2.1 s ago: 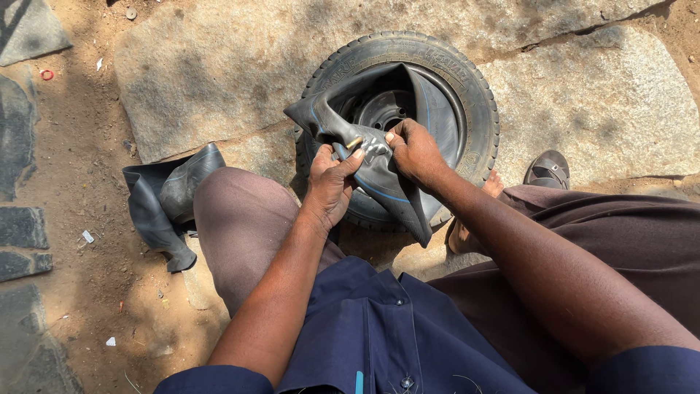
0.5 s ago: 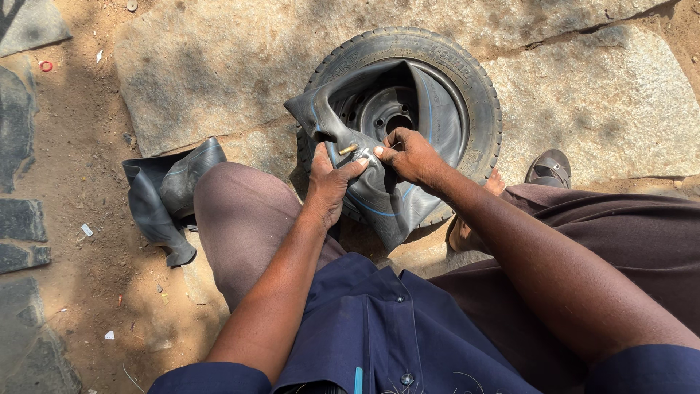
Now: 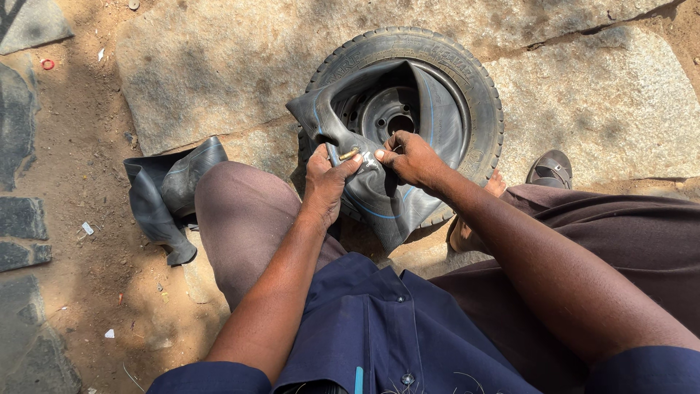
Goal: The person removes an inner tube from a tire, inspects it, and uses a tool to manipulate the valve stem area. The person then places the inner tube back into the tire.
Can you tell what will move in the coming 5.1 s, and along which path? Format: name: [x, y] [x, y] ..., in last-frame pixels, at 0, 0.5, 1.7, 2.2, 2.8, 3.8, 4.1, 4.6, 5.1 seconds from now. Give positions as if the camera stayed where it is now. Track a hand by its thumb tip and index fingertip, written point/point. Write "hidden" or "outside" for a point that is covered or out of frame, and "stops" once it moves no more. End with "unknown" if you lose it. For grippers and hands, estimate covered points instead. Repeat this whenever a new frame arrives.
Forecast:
left hand: [359, 157]/[350, 147] [366, 160]/[349, 147] [372, 166]/[356, 151] [366, 165]/[357, 156] [366, 165]/[360, 159] [369, 166]/[359, 159] [367, 164]/[357, 159] [352, 149]/[351, 151] [354, 171]/[341, 165]
right hand: [376, 153]/[386, 154] [377, 153]/[386, 154] [379, 152]/[389, 152] [376, 151]/[386, 150] [377, 150]/[386, 152] [373, 157]/[385, 162] [376, 158]/[387, 163] [382, 216]/[390, 200] [381, 220]/[392, 206]

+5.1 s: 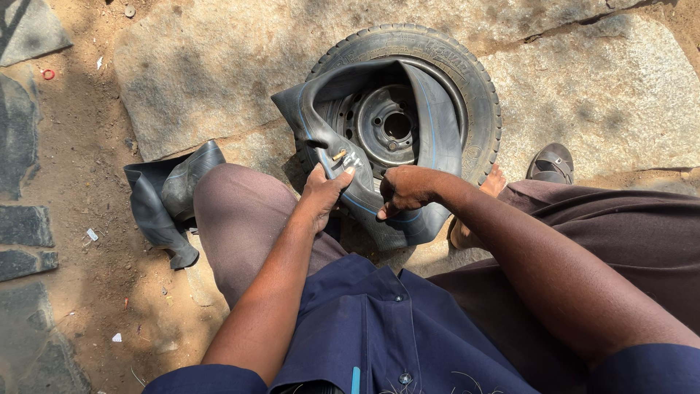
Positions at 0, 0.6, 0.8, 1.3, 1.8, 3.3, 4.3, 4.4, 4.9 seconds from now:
black inner tube with blue line and brass valve: [359, 155] [358, 158] [358, 157] [358, 158] [353, 172] [358, 172] [486, 38] [419, 83] [371, 119]
left hand: [351, 171]/[339, 165] [351, 174]/[347, 176] [352, 172]/[347, 177] [346, 164]/[346, 168] [322, 148]/[312, 166] [320, 145]/[313, 144] unknown
right hand: [379, 219]/[391, 205] [377, 220]/[394, 205] [376, 219]/[394, 202] [377, 217]/[399, 204] [373, 228]/[403, 215] [376, 221]/[388, 207] outside/[536, 33] [488, 69]/[493, 76] [451, 150]/[457, 118]

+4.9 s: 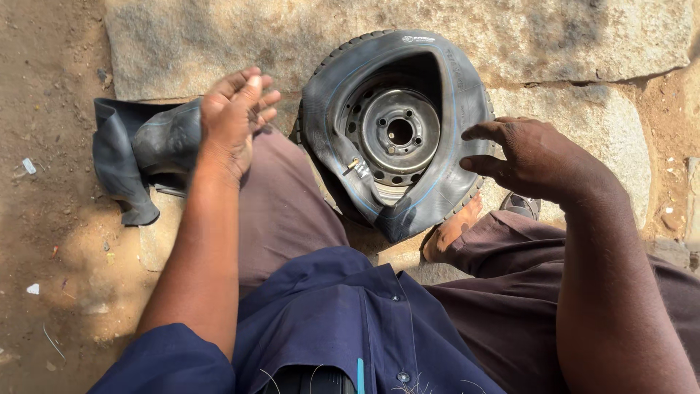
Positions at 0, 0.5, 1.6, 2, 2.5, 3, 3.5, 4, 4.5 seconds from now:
black inner tube with blue line and brass valve: [432, 175] [432, 175] [432, 175] [432, 175] [432, 175] [432, 175] [432, 175] [385, 154] [398, 141]
red-handled valve tool: hidden [217, 249] [207, 236] [207, 230] [194, 115] [349, 153] [308, 145] [324, 160] [330, 148]
left hand: [258, 83]/[258, 76] [194, 202]/[187, 201] [228, 225]/[218, 232] [224, 227]/[218, 230] [229, 114]/[223, 113] [362, 156]/[370, 159] [323, 138]/[332, 140] [343, 164]/[332, 169] [360, 153]/[344, 154]
right hand: [460, 165]/[468, 137] [488, 170]/[491, 147] [481, 183]/[478, 166] [451, 178]/[456, 163] [382, 168]/[382, 144] [375, 171]/[373, 151] [381, 138]/[385, 133] [376, 167]/[376, 161] [379, 152]/[376, 142]

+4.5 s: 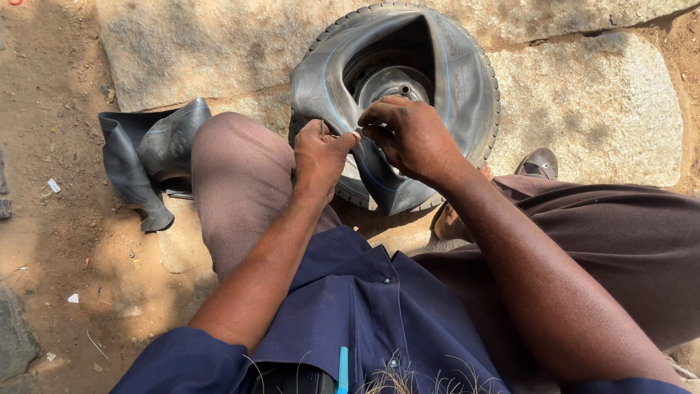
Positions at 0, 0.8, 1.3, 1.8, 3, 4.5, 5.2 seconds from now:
black inner tube with blue line and brass valve: [377, 115] [352, 116] [364, 119] [362, 125] [399, 63] [321, 87] [346, 92]
red-handled valve tool: [324, 135] [324, 85] [341, 88] [352, 98] hidden [442, 120] [430, 129]
tiny metal valve core: hidden hidden [393, 108] hidden hidden hidden [377, 114]
left hand: [355, 136]/[338, 138] [354, 86]/[353, 79] [380, 84]/[371, 81] [387, 95]/[373, 99] [433, 137]/[445, 169] [286, 76]/[324, 59] [317, 84]/[348, 79]
right hand: [371, 132]/[367, 122] [388, 110]/[385, 100] [401, 112]/[402, 99] [403, 116]/[399, 105] [498, 14]/[499, 10] [467, 70]/[449, 82] [386, 126]/[384, 108]

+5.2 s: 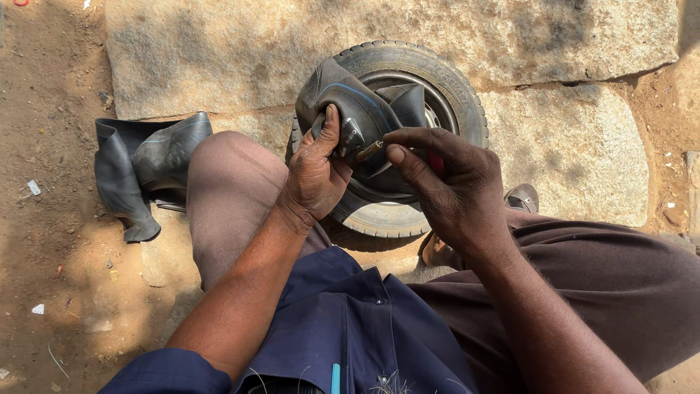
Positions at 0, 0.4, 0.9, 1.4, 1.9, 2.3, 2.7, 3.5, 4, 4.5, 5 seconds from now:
black inner tube with blue line and brass valve: [361, 123] [357, 130] [360, 132] [357, 130] [366, 134] [369, 136] [367, 136] [369, 139] [370, 140] [365, 129] [366, 127]
red-handled valve tool: [435, 162] [443, 160] [452, 157] [437, 165] [447, 132] [436, 128] [428, 134] [429, 130] [432, 131] [439, 121] [433, 119]
left hand: [326, 111]/[355, 108] [331, 113]/[353, 112] [331, 113]/[356, 110] [330, 111]/[354, 109] [333, 113]/[356, 108] [335, 114]/[361, 111] [335, 117]/[364, 116] [338, 119]/[359, 117] [342, 119]/[362, 116] [371, 142]/[372, 121] [371, 150]/[370, 125]
right hand: [392, 155]/[390, 138] [394, 160]/[395, 147] [411, 150]/[414, 143] [403, 156]/[400, 132] [482, 101]/[486, 82] [475, 102]/[481, 88] [451, 113]/[464, 90] [438, 107]/[440, 71] [444, 102]/[447, 69] [462, 92]/[469, 60] [462, 86]/[453, 64]

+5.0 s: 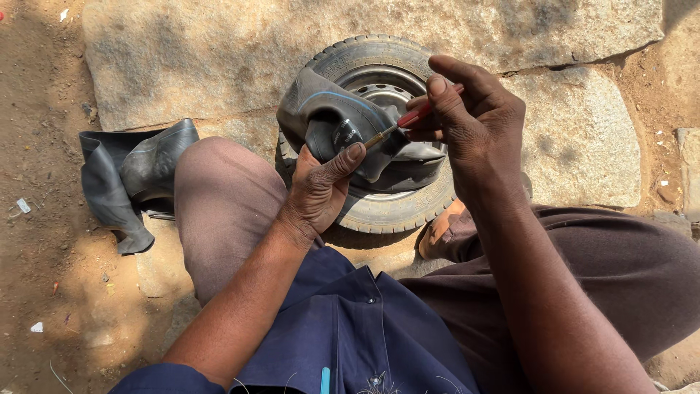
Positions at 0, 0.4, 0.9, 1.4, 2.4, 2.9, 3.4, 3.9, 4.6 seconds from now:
black inner tube with blue line and brass valve: [350, 126] [353, 131] [358, 136] [356, 133] [326, 139] [323, 141] [326, 144] [315, 142] [308, 141]
red-handled valve tool: [416, 114] [420, 110] [423, 111] [439, 103] [413, 112] [411, 115] [414, 117] [410, 122] [404, 125]
left hand: [356, 149]/[354, 123] [355, 148]/[358, 126] [361, 150]/[368, 134] [377, 155]/[376, 135] [346, 159]/[343, 144] [351, 159]/[346, 139] [356, 156]/[353, 140] [363, 161]/[353, 153] [361, 162]/[349, 151]
right hand: [442, 80]/[433, 57] [453, 73]/[435, 56] [454, 76]/[436, 60] [472, 77]/[459, 41] [429, 81]/[412, 66] [437, 78]/[420, 63] [435, 82]/[423, 68] [435, 85]/[418, 77] [425, 93]/[414, 87]

